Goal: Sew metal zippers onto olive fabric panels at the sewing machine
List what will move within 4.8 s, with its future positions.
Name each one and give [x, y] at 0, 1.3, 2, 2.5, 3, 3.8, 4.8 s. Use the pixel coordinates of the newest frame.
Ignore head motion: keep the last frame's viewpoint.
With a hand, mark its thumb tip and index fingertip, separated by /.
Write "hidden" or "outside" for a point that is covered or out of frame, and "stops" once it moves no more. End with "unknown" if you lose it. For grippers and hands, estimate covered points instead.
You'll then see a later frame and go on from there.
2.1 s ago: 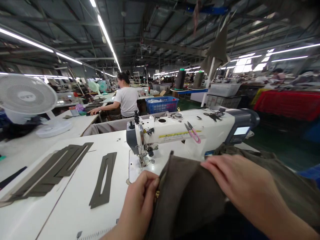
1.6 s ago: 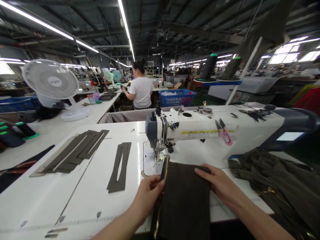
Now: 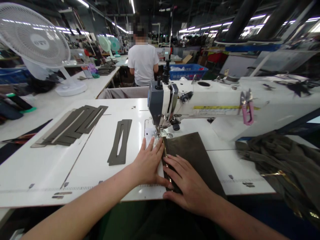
olive fabric panel with metal zipper: [190, 160] [189, 156] [188, 159] [189, 169] [194, 163] [194, 157] [188, 150]
slotted olive strip: [120, 141] [121, 123] [144, 172] [146, 178] [171, 172] [174, 163] [165, 158]
slotted olive strip: [122, 143] [125, 126] [117, 130] stops
left hand: [173, 184]/[165, 145] [108, 138]/[119, 129] [129, 196]/[143, 164] [138, 157]/[145, 150] [160, 156]/[164, 154] [158, 154]/[163, 151] [158, 147]/[164, 143]
right hand: [165, 194]/[164, 172] [166, 166]/[163, 151] [171, 156]/[165, 142] [171, 163]/[166, 148] [173, 161]/[166, 147] [168, 157]/[167, 141] [171, 153]/[162, 140]

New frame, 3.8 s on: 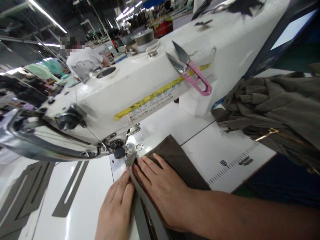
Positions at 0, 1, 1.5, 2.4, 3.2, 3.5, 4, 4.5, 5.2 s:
olive fabric panel with metal zipper: [175, 167] [162, 166] [159, 160] [162, 159] [156, 160] [156, 166] [154, 160] [151, 154] [151, 145]
slotted olive strip: [145, 210] [128, 209] [124, 199] [129, 204] [119, 197] [119, 200] [120, 189] [117, 179] [119, 173]
left hand: [128, 196]/[136, 182] [125, 183]/[133, 170] [127, 180]/[132, 166] [127, 177]/[132, 166] [123, 183]/[130, 172] [125, 183]/[132, 174] [127, 176]/[131, 170] [125, 168]/[130, 166] [118, 187]/[124, 182]
right hand: [140, 195]/[134, 168] [147, 177]/[130, 166] [147, 175]/[129, 166] [142, 173]/[129, 162] [140, 217]/[136, 208] [144, 216]/[141, 208] [144, 205]/[138, 204] [138, 189]/[128, 193] [135, 156]/[133, 158]

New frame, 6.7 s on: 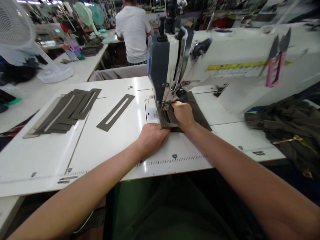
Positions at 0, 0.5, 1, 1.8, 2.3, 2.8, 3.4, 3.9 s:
olive fabric panel with metal zipper: [194, 113] [195, 113] [189, 110] [191, 110] [190, 109] [187, 104] stops
slotted olive strip: [168, 113] [168, 114] [166, 118] [169, 112] [169, 112] [167, 109] [163, 112] [162, 111]
left hand: [166, 133]/[167, 133] [167, 133]/[167, 134] [163, 140]/[163, 130] [163, 135]/[169, 131] [165, 128]/[167, 129] [163, 116]/[165, 119] [158, 119]/[162, 118] [159, 114]/[161, 115]
right hand: [171, 109]/[170, 110] [173, 107]/[170, 109] [171, 133]/[166, 128] [176, 134]/[165, 133] [174, 129]/[165, 129] [169, 120]/[163, 120] [167, 119]/[162, 113] [168, 115]/[163, 113]

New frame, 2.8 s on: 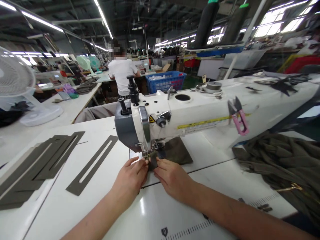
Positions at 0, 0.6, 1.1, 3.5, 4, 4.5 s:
olive fabric panel with metal zipper: [173, 151] [172, 150] [173, 148] [171, 189] [169, 174] [179, 182]
slotted olive strip: [153, 157] [149, 160] [148, 159] [166, 171] [173, 160] [173, 156]
left hand: [148, 170]/[151, 171] [144, 172]/[148, 169] [144, 165]/[148, 164] [138, 188]/[141, 203] [203, 219]/[204, 190] [152, 177]/[156, 173]
right hand: [155, 172]/[149, 172] [155, 167]/[149, 160] [155, 162]/[150, 160] [165, 131]/[165, 129] unknown

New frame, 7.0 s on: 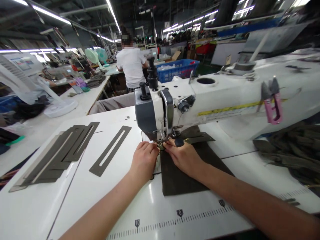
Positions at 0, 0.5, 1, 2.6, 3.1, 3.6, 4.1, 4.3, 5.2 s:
olive fabric panel with metal zipper: [193, 167] [193, 163] [183, 167] [182, 205] [198, 166] [193, 178] [195, 179] [196, 180] [195, 172]
slotted olive strip: [189, 139] [189, 139] [180, 142] [183, 172] [186, 158] [170, 180] [170, 182] [171, 183] [174, 185]
left hand: [159, 151]/[160, 153] [159, 150]/[159, 153] [153, 156]/[159, 154] [169, 170]/[176, 169] [158, 150]/[157, 154] [160, 188]/[163, 189] [159, 171]/[165, 164] [159, 172]/[166, 163] [157, 169]/[167, 160]
right hand: [167, 149]/[164, 149] [168, 148]/[163, 149] [186, 152]/[181, 142] [203, 176]/[201, 189] [155, 186]/[163, 166] [179, 145]/[178, 137] [201, 129]/[192, 136] [188, 138]/[194, 140] [170, 162]/[164, 150]

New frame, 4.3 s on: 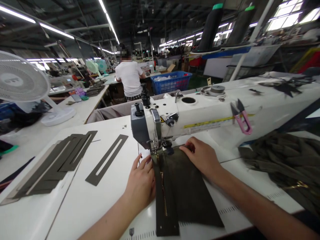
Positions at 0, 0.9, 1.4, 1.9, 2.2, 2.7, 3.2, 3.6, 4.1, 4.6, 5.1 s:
olive fabric panel with metal zipper: [187, 187] [187, 179] [186, 179] [183, 167] [183, 167] [185, 174] [185, 170] [182, 162] [180, 154] [180, 153] [180, 156]
slotted olive strip: [165, 191] [167, 193] [164, 194] [166, 185] [166, 182] [163, 180] [162, 174] [161, 166] [157, 162] [159, 162] [159, 165]
left hand: [154, 180]/[160, 171] [152, 176]/[161, 168] [151, 176]/[161, 169] [153, 170]/[161, 163] [155, 182]/[162, 177] [156, 186]/[163, 179] [155, 181]/[162, 175] [155, 172]/[161, 167] [153, 164]/[158, 160] [149, 172]/[158, 162] [152, 175]/[159, 168]
right hand: [181, 147]/[186, 148] [164, 170]/[159, 158] [161, 170]/[159, 158] [162, 165]/[157, 159] [168, 178]/[168, 180] [172, 206]/[164, 198] [171, 200]/[163, 193] [168, 185]/[160, 181] [164, 171]/[157, 169] [160, 153]/[163, 153] [159, 177]/[156, 163]

